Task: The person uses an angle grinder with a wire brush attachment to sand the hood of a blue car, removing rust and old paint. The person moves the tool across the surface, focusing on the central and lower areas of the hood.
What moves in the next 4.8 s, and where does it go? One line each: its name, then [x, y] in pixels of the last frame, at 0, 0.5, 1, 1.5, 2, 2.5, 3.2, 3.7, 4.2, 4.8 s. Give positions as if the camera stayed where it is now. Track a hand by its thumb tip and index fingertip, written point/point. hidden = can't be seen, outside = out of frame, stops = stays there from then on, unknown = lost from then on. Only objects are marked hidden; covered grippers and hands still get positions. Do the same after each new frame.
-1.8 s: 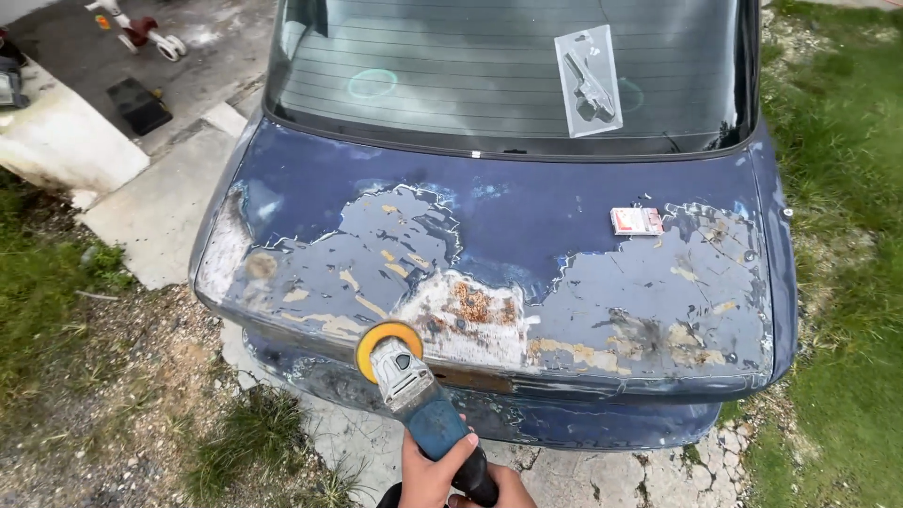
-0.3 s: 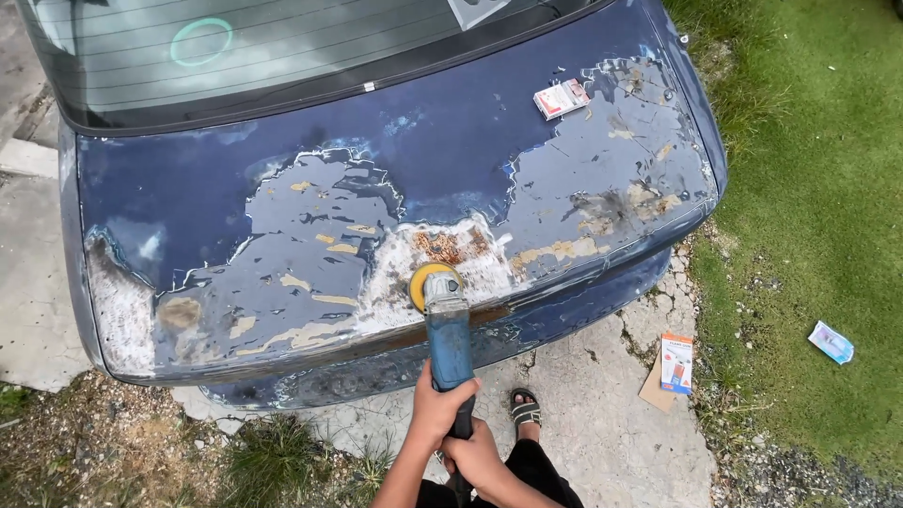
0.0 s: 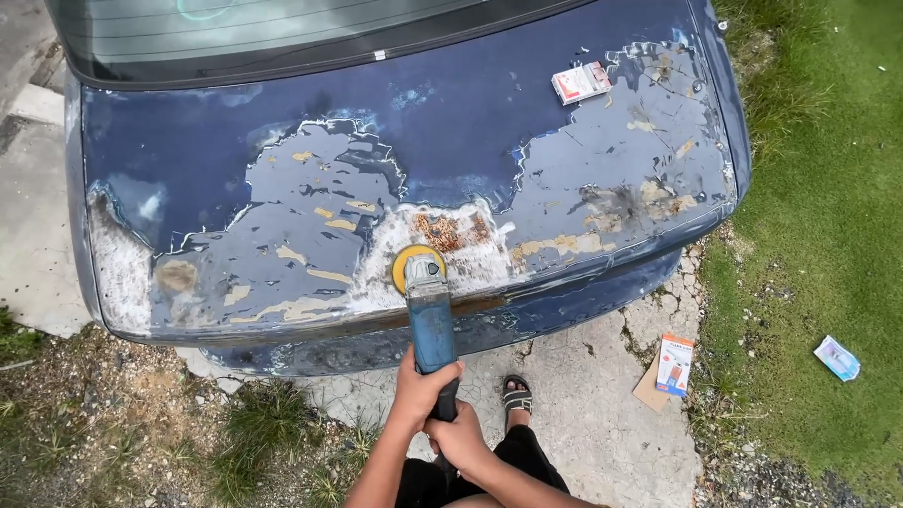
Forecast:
blue angle grinder with yellow disc: [432, 329] [432, 330] [459, 327] [448, 338] [444, 339] [420, 335] [422, 329] [429, 325] stops
left hand: [460, 365]/[441, 349] [465, 363]/[445, 350] [486, 365]/[467, 345] [478, 372]/[457, 355] [472, 375]/[454, 358] [447, 366]/[428, 354] [453, 357]/[433, 344] [460, 353]/[439, 344] [457, 350]/[438, 339] [453, 350]/[433, 339]
right hand: [423, 426]/[426, 430] [432, 427]/[437, 429] [444, 423]/[446, 427] [439, 434]/[440, 437] [432, 433]/[434, 437] [414, 431]/[416, 434] [421, 425]/[427, 425] [426, 422]/[431, 423] [421, 416]/[427, 416] [422, 422]/[425, 425]

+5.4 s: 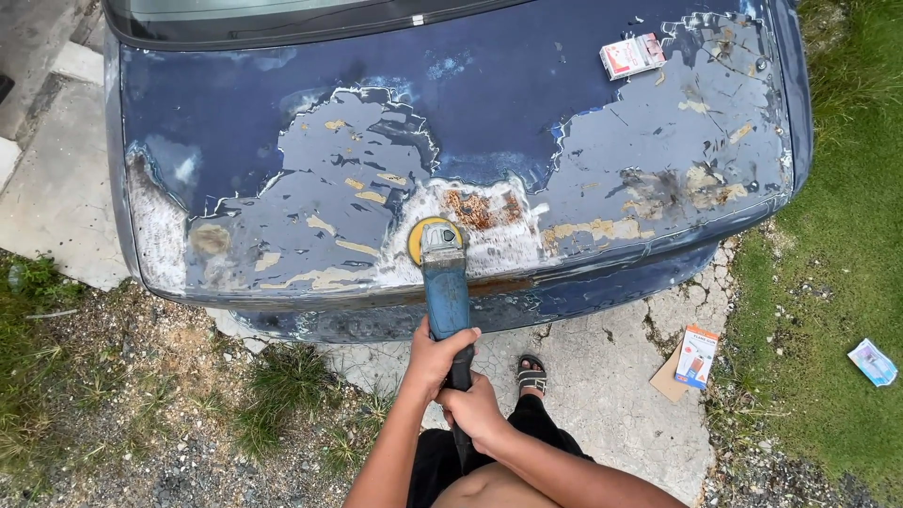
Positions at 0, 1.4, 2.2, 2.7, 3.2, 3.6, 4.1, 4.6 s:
blue angle grinder with yellow disc: [447, 302] [451, 320] [452, 308] [438, 314] [423, 316] [419, 319] [399, 300] [473, 278]
left hand: [477, 331]/[458, 320] [478, 352]/[460, 339] [483, 336]/[463, 329] [475, 339]/[453, 331] [461, 343]/[440, 332] [453, 349]/[435, 336] [431, 329]/[415, 319] [497, 306]/[480, 295]
right hand: [440, 398]/[446, 399] [441, 414]/[445, 416] [454, 404]/[459, 402] [447, 411]/[454, 411] [428, 412]/[437, 410] [417, 417]/[424, 415] [403, 398]/[409, 400] [467, 375]/[474, 378]

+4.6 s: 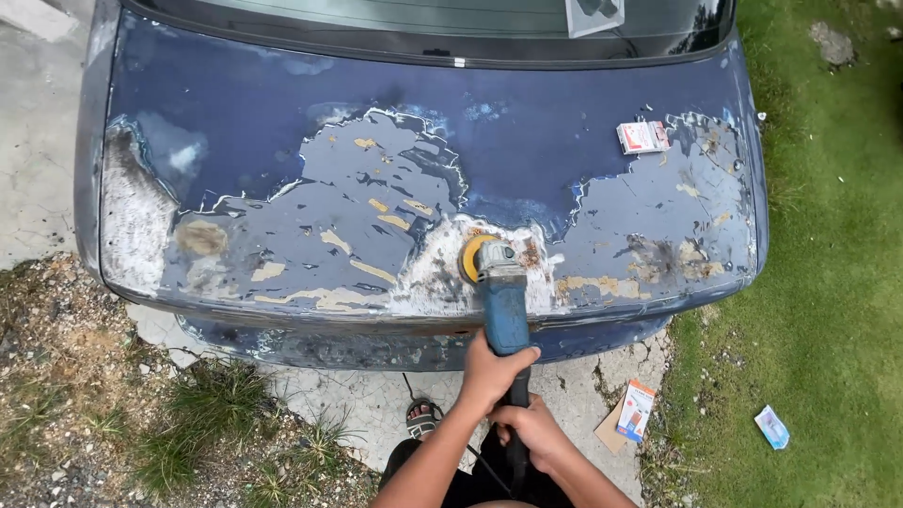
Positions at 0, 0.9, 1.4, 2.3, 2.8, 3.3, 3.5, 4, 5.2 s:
blue angle grinder with yellow disc: [505, 319] [513, 309] [516, 301] [497, 287] [490, 296] [491, 291] [497, 288] [494, 291] [504, 300]
left hand: [534, 350]/[510, 337] [560, 302]/[526, 310] [558, 304]/[518, 307] [535, 299]/[497, 294] [531, 309]/[498, 303] [528, 307]/[494, 299] [532, 308]/[504, 298] [533, 310]/[497, 300] [543, 320]/[509, 307]
right hand: [489, 418]/[497, 421] [556, 394]/[561, 393] [549, 397]/[560, 393] [510, 389]/[525, 388] [501, 398]/[515, 397] [492, 394]/[504, 393] [492, 393]/[501, 393] [489, 396]/[502, 398] [502, 405]/[516, 408]

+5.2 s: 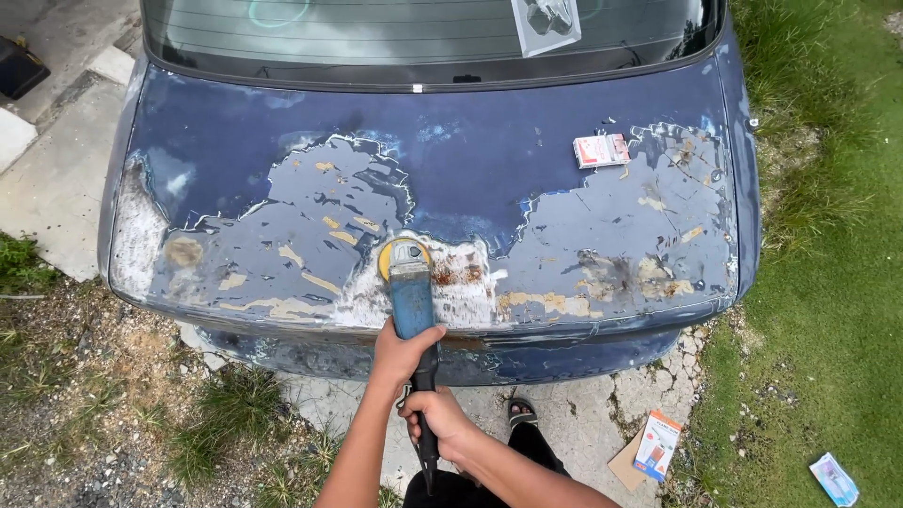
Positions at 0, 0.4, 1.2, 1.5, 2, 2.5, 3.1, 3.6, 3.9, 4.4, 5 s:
blue angle grinder with yellow disc: [413, 310] [421, 311] [453, 322] [486, 324] [484, 334] [487, 334] [480, 330] [470, 322] [464, 318] [460, 316] [469, 320]
left hand: [444, 331]/[425, 318] [455, 324]/[432, 318] [487, 335]/[459, 330] [514, 342]/[486, 334] [520, 352]/[491, 343] [524, 353]/[493, 343] [507, 353]/[480, 341] [500, 348]/[473, 333] [496, 343]/[471, 329] [492, 342]/[463, 328] [501, 346]/[472, 332]
right hand: [403, 412]/[416, 416] [424, 414]/[435, 413] [458, 424]/[470, 424] [482, 429]/[495, 431] [491, 441]/[501, 441] [491, 441]/[503, 440] [464, 435]/[478, 439] [454, 427]/[468, 432] [450, 421]/[464, 423] [446, 422]/[462, 423] [454, 427]/[469, 429]

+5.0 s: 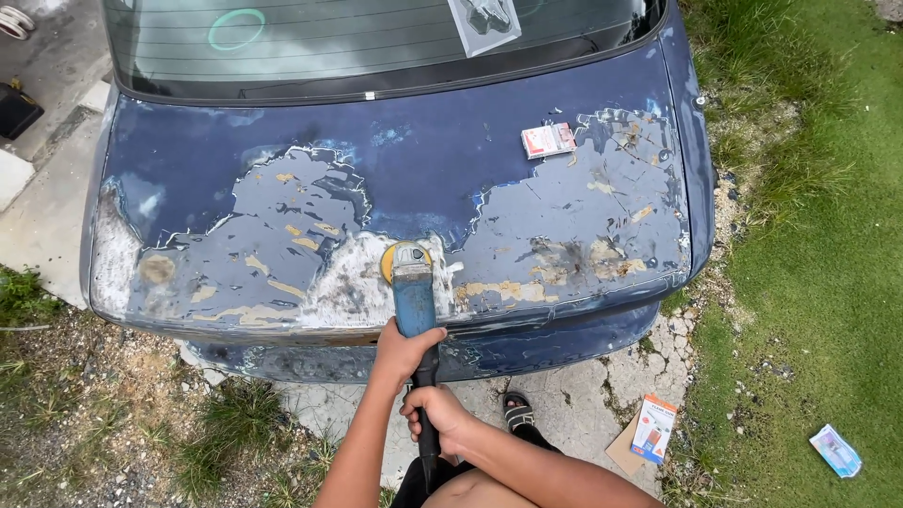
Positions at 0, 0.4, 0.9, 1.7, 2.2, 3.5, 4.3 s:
blue angle grinder with yellow disc: [415, 310] [421, 334] [429, 346] [403, 347] [399, 336] [381, 333] [384, 340]
left hand: [444, 332]/[422, 322] [450, 357]/[427, 344] [458, 371]/[434, 355] [440, 360]/[415, 353] [431, 344]/[413, 343] [396, 357]/[387, 347] [403, 366]/[392, 356]
right hand: [404, 413]/[418, 414] [402, 437]/[414, 441] [413, 451]/[430, 451] [414, 441]/[423, 443] [421, 406]/[424, 421] [376, 394]/[368, 436] [382, 403]/[379, 435]

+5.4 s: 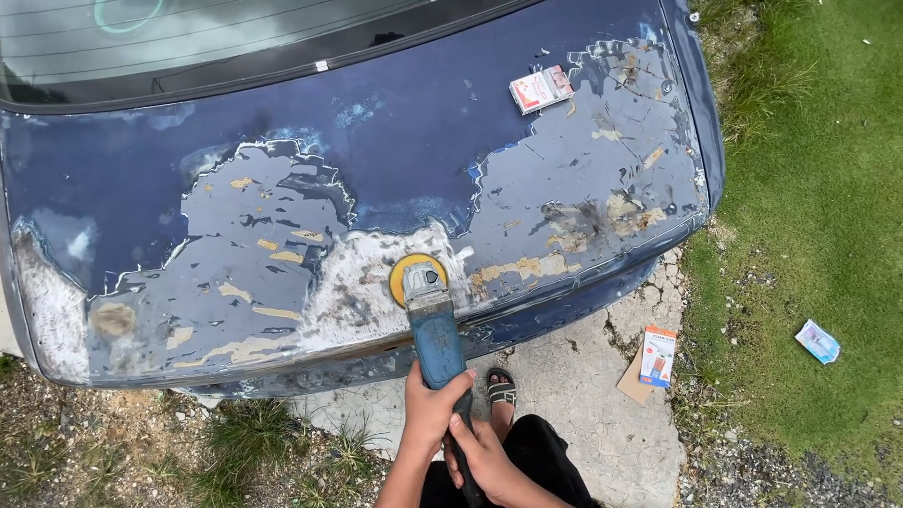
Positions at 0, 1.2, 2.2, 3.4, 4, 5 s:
blue angle grinder with yellow disc: [437, 346] [422, 372] [422, 375] [364, 350] [386, 335] [394, 321]
left hand: [470, 374]/[450, 364] [452, 399]/[432, 387] [454, 402]/[434, 390] [401, 374]/[385, 366] [417, 362]/[401, 353] [428, 349]/[415, 340]
right hand: [453, 413]/[452, 451] [433, 448]/[427, 454] [433, 448]/[433, 492] [387, 418]/[392, 467] [401, 405]/[398, 442] [412, 388]/[406, 430]

